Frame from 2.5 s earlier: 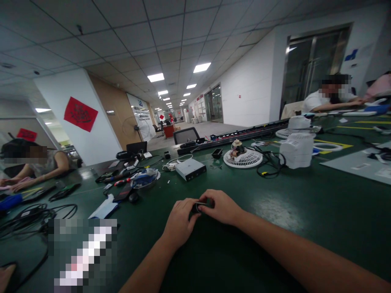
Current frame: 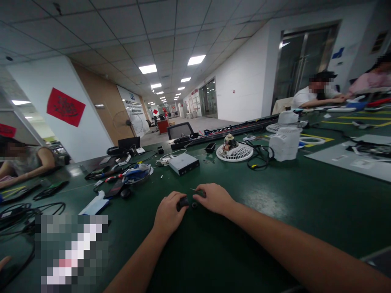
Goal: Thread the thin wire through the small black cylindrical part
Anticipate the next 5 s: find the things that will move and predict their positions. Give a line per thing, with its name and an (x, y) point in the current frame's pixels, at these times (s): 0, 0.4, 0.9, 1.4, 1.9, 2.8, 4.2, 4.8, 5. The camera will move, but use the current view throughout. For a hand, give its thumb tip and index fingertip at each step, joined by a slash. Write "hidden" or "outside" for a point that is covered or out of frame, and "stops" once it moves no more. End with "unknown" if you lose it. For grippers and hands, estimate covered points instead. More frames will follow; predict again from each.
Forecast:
small black cylindrical part: (183, 203) (180, 203) (183, 204) (184, 204) (184, 206) (161, 192) (187, 206) (186, 205) (183, 203)
thin metal tool with dark handle: (198, 192) (196, 199) (196, 190) (197, 190) (197, 194) (196, 193) (194, 199) (198, 198) (195, 191)
left hand: (184, 206)/(187, 198) (183, 206)/(184, 197) (189, 208)/(187, 196) (190, 209)/(190, 202) (191, 209)/(189, 204) (166, 193)/(162, 182) (188, 211)/(192, 198) (183, 204)/(193, 196) (178, 203)/(186, 194)
right hand: (195, 198)/(196, 195) (194, 206)/(197, 205) (193, 198)/(189, 196) (193, 200)/(191, 199) (193, 201)/(192, 200) (193, 193)/(193, 194) (195, 204)/(198, 206) (198, 198)/(201, 202) (191, 202)/(195, 197)

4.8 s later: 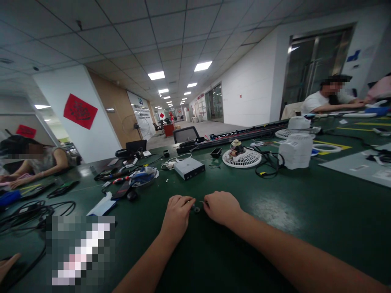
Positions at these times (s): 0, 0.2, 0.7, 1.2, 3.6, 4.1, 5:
thin metal tool with dark handle: (203, 203) (200, 196) (202, 199) (202, 199) (201, 201) (200, 200) (202, 193)
right hand: (203, 203)/(207, 207) (196, 207)/(201, 201) (197, 207)/(196, 203) (197, 202)/(192, 199) (203, 205)/(196, 203) (203, 206)/(196, 202) (201, 201)/(195, 200)

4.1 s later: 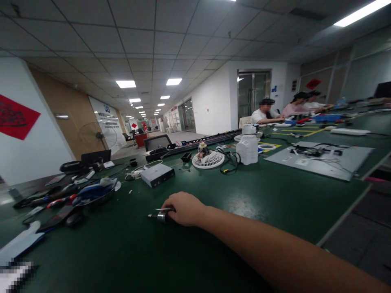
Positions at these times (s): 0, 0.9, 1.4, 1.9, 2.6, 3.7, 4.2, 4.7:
small black cylindrical part: (161, 216) (160, 217) (150, 217) (149, 218) (159, 220) (163, 213) stops
thin metal tool with dark handle: (167, 209) (169, 200) (172, 206) (166, 213) (171, 200) (172, 202) (172, 203) (171, 205)
right hand: (170, 215)/(163, 212) (168, 210)/(161, 211) (171, 209)/(165, 209) (165, 221)/(163, 215) (165, 218)/(165, 214) (171, 212)/(171, 211) stops

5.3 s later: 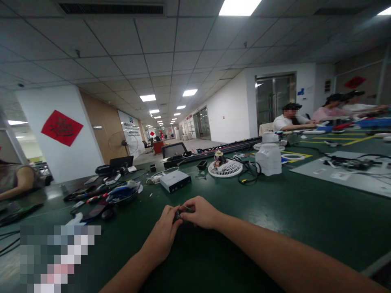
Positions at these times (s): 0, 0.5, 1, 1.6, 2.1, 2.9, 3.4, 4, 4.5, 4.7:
small black cylindrical part: (178, 216) (177, 222) (174, 218) (175, 220) (168, 218) (177, 218) (176, 221) (171, 221) (174, 223) (174, 225)
thin metal tool with dark handle: (188, 208) (188, 210) (190, 210) (191, 216) (189, 214) (188, 206) (187, 211) (190, 208) (188, 215) (190, 219)
left hand: (181, 220)/(184, 211) (180, 225)/(187, 212) (176, 223)/(178, 211) (176, 224)/(181, 212) (170, 220)/(170, 213) (179, 223)/(180, 212) (178, 228)/(181, 215) (176, 224)/(176, 217) (175, 227)/(179, 217) (175, 227)/(179, 217)
right hand: (182, 216)/(179, 215) (182, 215)/(181, 214) (189, 213)/(184, 212) (191, 218)/(190, 218) (190, 222)/(190, 216) (181, 212)/(177, 210) (181, 221)/(181, 216) (189, 212)/(182, 211) (189, 219)/(184, 219) (189, 221)/(184, 221)

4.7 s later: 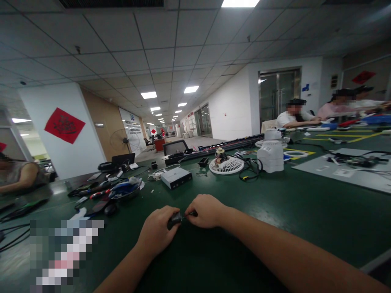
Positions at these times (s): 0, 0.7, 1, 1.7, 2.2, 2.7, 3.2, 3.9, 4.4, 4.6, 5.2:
small black cylindrical part: (175, 220) (174, 217) (169, 215) (176, 216) (175, 217) (176, 216) (176, 216) (173, 210) (173, 214) (173, 216) (177, 218)
thin metal tool with dark handle: (191, 214) (188, 206) (186, 213) (185, 205) (184, 210) (183, 207) (185, 207) (184, 204) (186, 208) stops
left hand: (176, 222)/(180, 213) (174, 220)/(177, 210) (172, 218)/(172, 210) (178, 223)/(181, 210) (178, 221)/(180, 210) (179, 221)/(178, 211) (176, 221)/(181, 211) (176, 216)/(175, 207) (175, 219)/(177, 209) (175, 220)/(178, 209) (175, 222)/(182, 211)
right hand: (189, 216)/(184, 217) (186, 209)/(189, 209) (185, 224)/(187, 219) (181, 216)/(184, 212) (183, 212)/(180, 211) (183, 209)/(181, 208) (182, 213)/(184, 210) (182, 207)/(181, 204) (188, 211)/(181, 211) (190, 210)/(183, 210) (189, 213)/(185, 215)

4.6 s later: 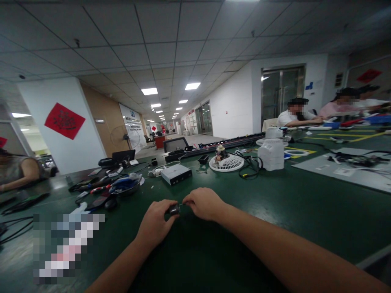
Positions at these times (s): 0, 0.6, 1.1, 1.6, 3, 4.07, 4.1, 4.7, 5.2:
thin metal tool with dark handle: (186, 203) (186, 205) (191, 205) (188, 195) (185, 202) (186, 201) (186, 201) (186, 201) (189, 204)
left hand: (174, 215)/(178, 205) (175, 217)/(181, 207) (169, 212)/(173, 203) (175, 216)/(176, 203) (178, 214)/(176, 212) (177, 217)/(173, 218) (177, 218)/(174, 219) (175, 212)/(172, 208) (177, 217)/(175, 209)
right hand: (189, 205)/(182, 206) (188, 208)/(185, 210) (186, 214)/(192, 210) (188, 206)/(182, 203) (180, 209)/(181, 205) (181, 208)/(181, 205) (182, 208)/(181, 205) (184, 206)/(184, 201) (187, 207)/(185, 207)

